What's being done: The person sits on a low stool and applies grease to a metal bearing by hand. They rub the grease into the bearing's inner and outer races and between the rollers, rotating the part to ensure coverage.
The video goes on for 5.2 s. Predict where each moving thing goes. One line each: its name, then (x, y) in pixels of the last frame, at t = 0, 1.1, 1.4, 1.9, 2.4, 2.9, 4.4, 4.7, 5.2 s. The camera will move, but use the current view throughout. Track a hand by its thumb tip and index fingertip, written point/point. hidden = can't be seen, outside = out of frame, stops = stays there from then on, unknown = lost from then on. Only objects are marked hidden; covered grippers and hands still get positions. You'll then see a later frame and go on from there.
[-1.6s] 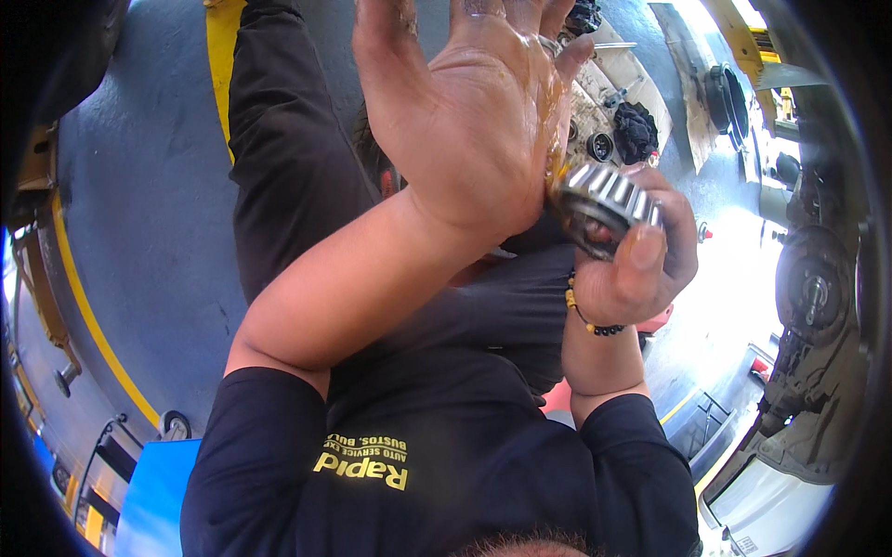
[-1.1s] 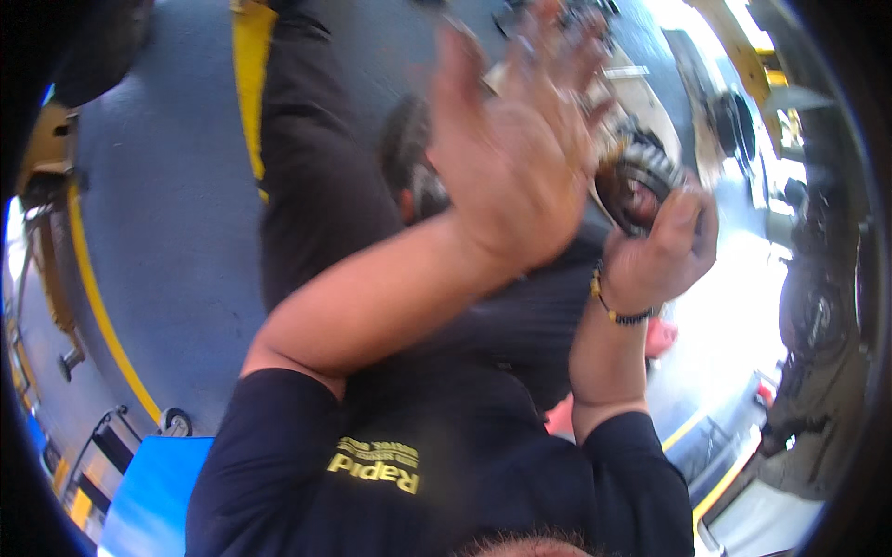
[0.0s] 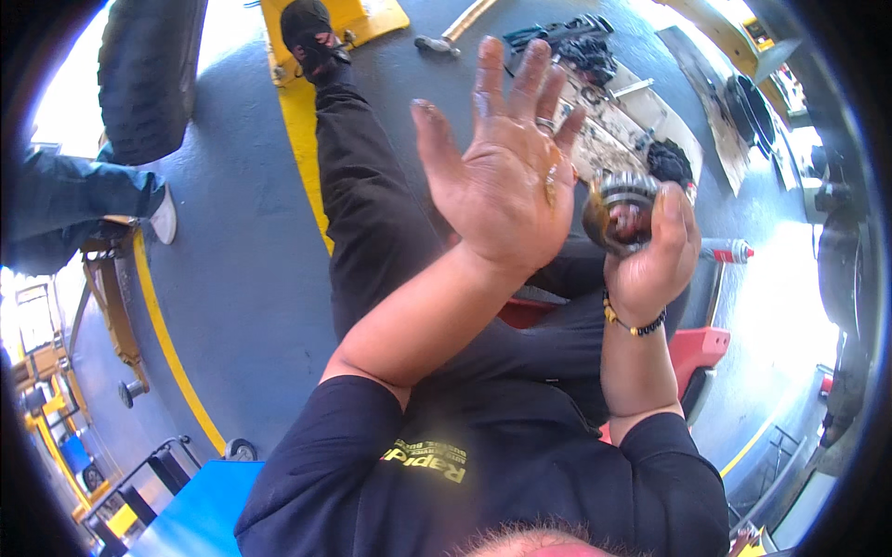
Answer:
metal tapered roller bearing: (622, 213) (602, 207) (626, 181) (594, 188) (635, 220) (602, 237) (639, 200) (587, 183) (625, 194)
left hand: (402, 115)/(497, 39) (412, 104)/(495, 59) (353, 134)/(434, 58) (369, 148)/(456, 51) (380, 108)/(471, 46) (435, 103)/(520, 75) (424, 120)/(504, 92) (384, 150)/(470, 73) (361, 142)/(461, 62)
right hand: (659, 203)/(635, 189) (614, 215)/(626, 199) (674, 165)/(648, 146) (636, 163)/(604, 174) (683, 205)/(654, 181) (626, 246)/(628, 216) (690, 186)/(664, 169) (635, 169)/(599, 174) (678, 174)/(640, 163)

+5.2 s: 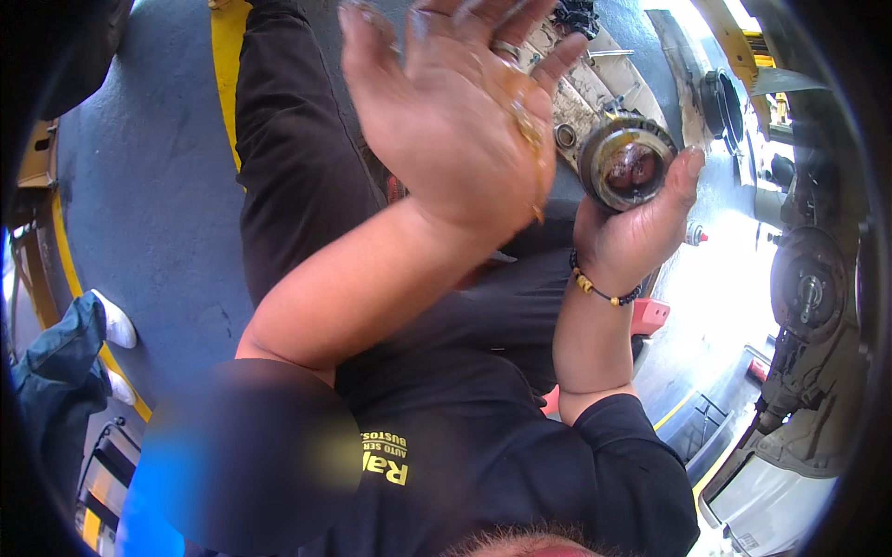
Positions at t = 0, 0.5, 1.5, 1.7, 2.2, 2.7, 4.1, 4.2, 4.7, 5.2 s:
metal tapered roller bearing: (627, 164) (596, 210) (600, 219) (600, 180) (589, 186) (612, 169) (595, 197) (591, 218) (613, 182) (623, 183)
left hand: (301, 43)/outside outside (432, 0)/(563, 2) (433, 2)/(562, 1) (332, 34)/outside (349, 45)/outside (307, 47)/outside (317, 40)/outside (369, 2)/outside (439, 5)/(586, 25)
right hand: (695, 162)/(650, 136) (650, 215)/(621, 170) (627, 219)/(622, 194) (609, 196)/(626, 184) (629, 174)/(606, 162) (666, 162)/(632, 152) (629, 202)/(613, 178) (627, 210)/(617, 179) (628, 188)/(640, 166) (689, 193)/(656, 154)

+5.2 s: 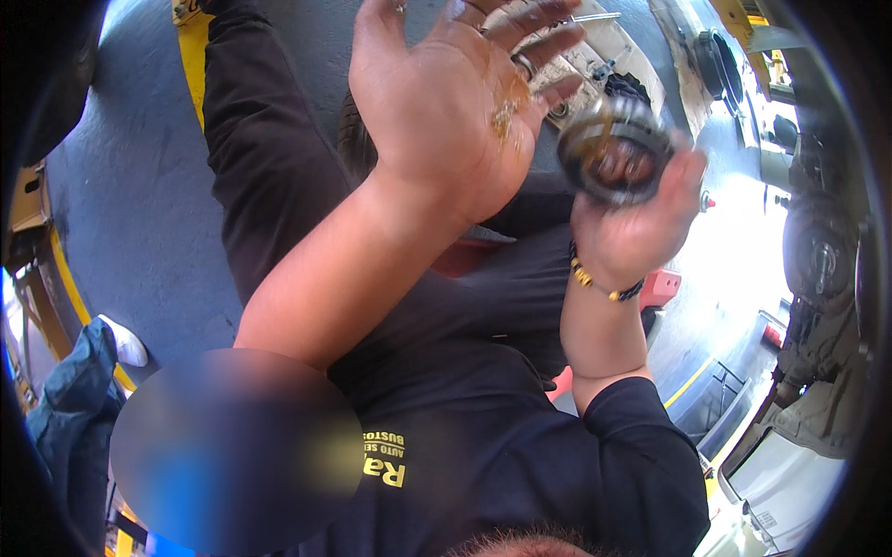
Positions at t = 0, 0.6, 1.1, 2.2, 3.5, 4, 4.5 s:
metal tapered roller bearing: (615, 152) (596, 106) (658, 133) (625, 142) (620, 153) (639, 170) (646, 177)
left hand: outside (461, 10)/outside (555, 104)/(630, 98) (416, 10)/(557, 26) outside/(654, 83) (580, 121)/(653, 102) (621, 221)/(619, 39)
right hand: (690, 159)/(649, 117) (660, 109)/(641, 75) (721, 125)/(689, 90) (704, 141)/(671, 108) (736, 140)/(679, 82) (727, 137)/(679, 99) (694, 183)/(700, 124)

